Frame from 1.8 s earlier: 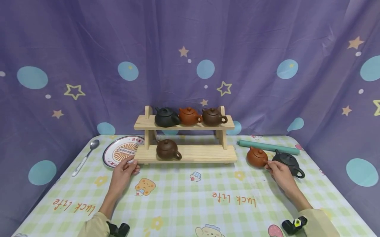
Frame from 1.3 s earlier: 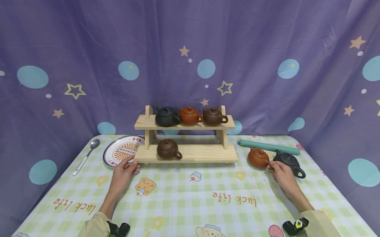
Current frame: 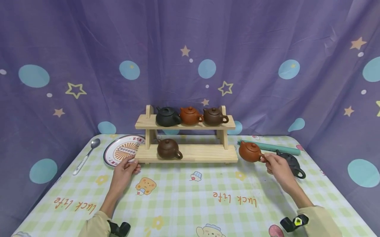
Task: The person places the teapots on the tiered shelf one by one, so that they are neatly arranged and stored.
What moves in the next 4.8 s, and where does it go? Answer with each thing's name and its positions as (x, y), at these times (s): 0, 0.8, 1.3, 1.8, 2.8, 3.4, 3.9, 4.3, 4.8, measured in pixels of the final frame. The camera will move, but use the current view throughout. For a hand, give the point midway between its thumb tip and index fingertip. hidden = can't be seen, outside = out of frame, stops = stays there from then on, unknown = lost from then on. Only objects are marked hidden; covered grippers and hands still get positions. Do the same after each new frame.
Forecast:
orange clay teapot: (250, 152) (234, 151) (223, 150) (214, 149) (201, 149) (195, 150) stops
right hand: (259, 157) (242, 155) (231, 154) (222, 153) (209, 153) (203, 153) (201, 153) stops

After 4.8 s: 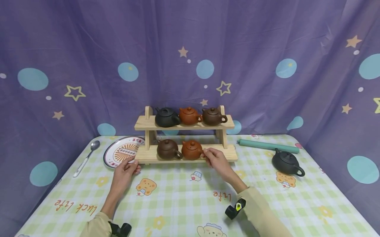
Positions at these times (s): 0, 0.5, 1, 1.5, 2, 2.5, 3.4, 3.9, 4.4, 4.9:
right hand: (198, 153) (203, 152) (217, 155) (233, 158) (255, 162) (270, 165) (293, 168) (301, 168) (299, 170) (294, 171)

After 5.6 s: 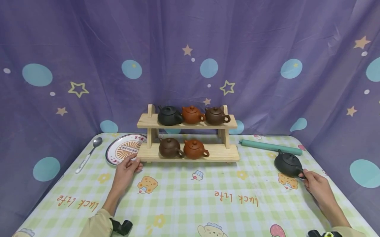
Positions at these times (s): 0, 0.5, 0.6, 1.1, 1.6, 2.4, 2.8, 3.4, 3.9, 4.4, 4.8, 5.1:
black clay teapot: (289, 164) (288, 164) (288, 164) (289, 164) (280, 163) (268, 157) (261, 155) (248, 154) (239, 153) (232, 152) (227, 151) (225, 151)
right hand: (297, 174) (297, 173) (297, 172) (298, 172) (291, 171) (281, 165) (275, 163) (262, 159) (252, 157) (245, 156) (239, 154) (237, 154)

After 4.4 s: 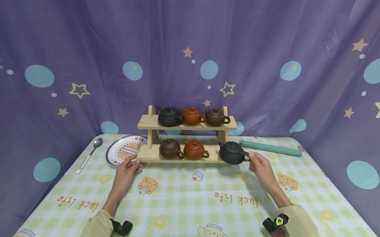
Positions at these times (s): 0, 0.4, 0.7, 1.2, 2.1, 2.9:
black clay teapot: (232, 153) (227, 152) (225, 151) (222, 152) stops
right hand: (244, 157) (239, 155) (237, 155) (233, 155) (230, 155) (228, 154)

